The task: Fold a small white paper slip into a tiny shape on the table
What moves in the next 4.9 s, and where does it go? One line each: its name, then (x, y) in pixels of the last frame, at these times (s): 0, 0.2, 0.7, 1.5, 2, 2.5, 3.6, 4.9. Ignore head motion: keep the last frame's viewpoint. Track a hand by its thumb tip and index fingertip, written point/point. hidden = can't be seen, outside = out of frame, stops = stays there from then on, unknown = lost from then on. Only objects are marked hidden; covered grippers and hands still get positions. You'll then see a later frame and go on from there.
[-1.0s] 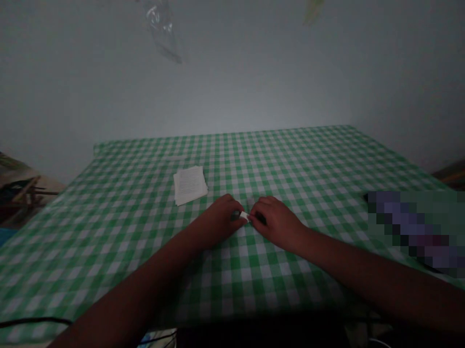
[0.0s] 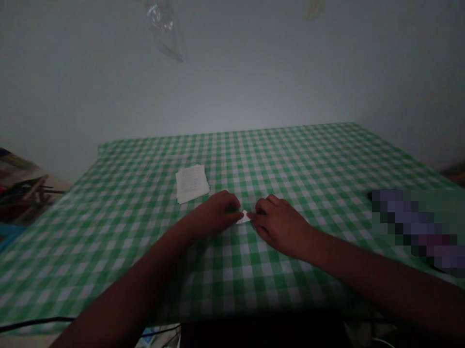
small folded white paper slip: (244, 217) (245, 216) (245, 216) (248, 211) (249, 214) (250, 213) (261, 200) (256, 202)
left hand: (241, 215)/(240, 211) (242, 219)/(241, 211) (239, 221)/(239, 213) (242, 217)/(248, 209) (250, 221)/(244, 215) (247, 216)/(245, 217) (259, 207)/(265, 202) (257, 209)/(257, 202)
right hand: (254, 224)/(249, 220) (255, 225)/(249, 218) (260, 229)/(252, 219) (260, 228)/(251, 216) (260, 224)/(253, 213) (257, 218)/(254, 219) (259, 202)/(262, 208) (259, 204)/(260, 203)

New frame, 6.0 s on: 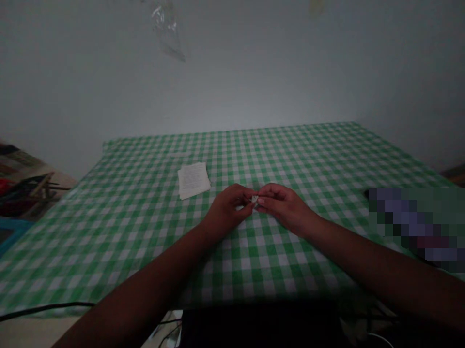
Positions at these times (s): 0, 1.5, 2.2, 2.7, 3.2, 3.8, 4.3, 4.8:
small folded white paper slip: (255, 201) (255, 205) (257, 200) (260, 192) (256, 195) (254, 195) (256, 197) (253, 195)
left hand: (254, 206)/(259, 198) (257, 203)/(254, 209) (257, 196)/(256, 202) (254, 193)/(251, 190) (251, 191)/(249, 193) (249, 190)/(245, 196) (259, 202)/(249, 200) (248, 195)/(247, 195)
right hand: (258, 201)/(260, 199) (256, 204)/(258, 206) (260, 196)/(262, 198) (264, 189)/(267, 192) (264, 191)/(265, 193) (259, 197)/(263, 199) (258, 198)/(262, 193) (261, 193)/(261, 192)

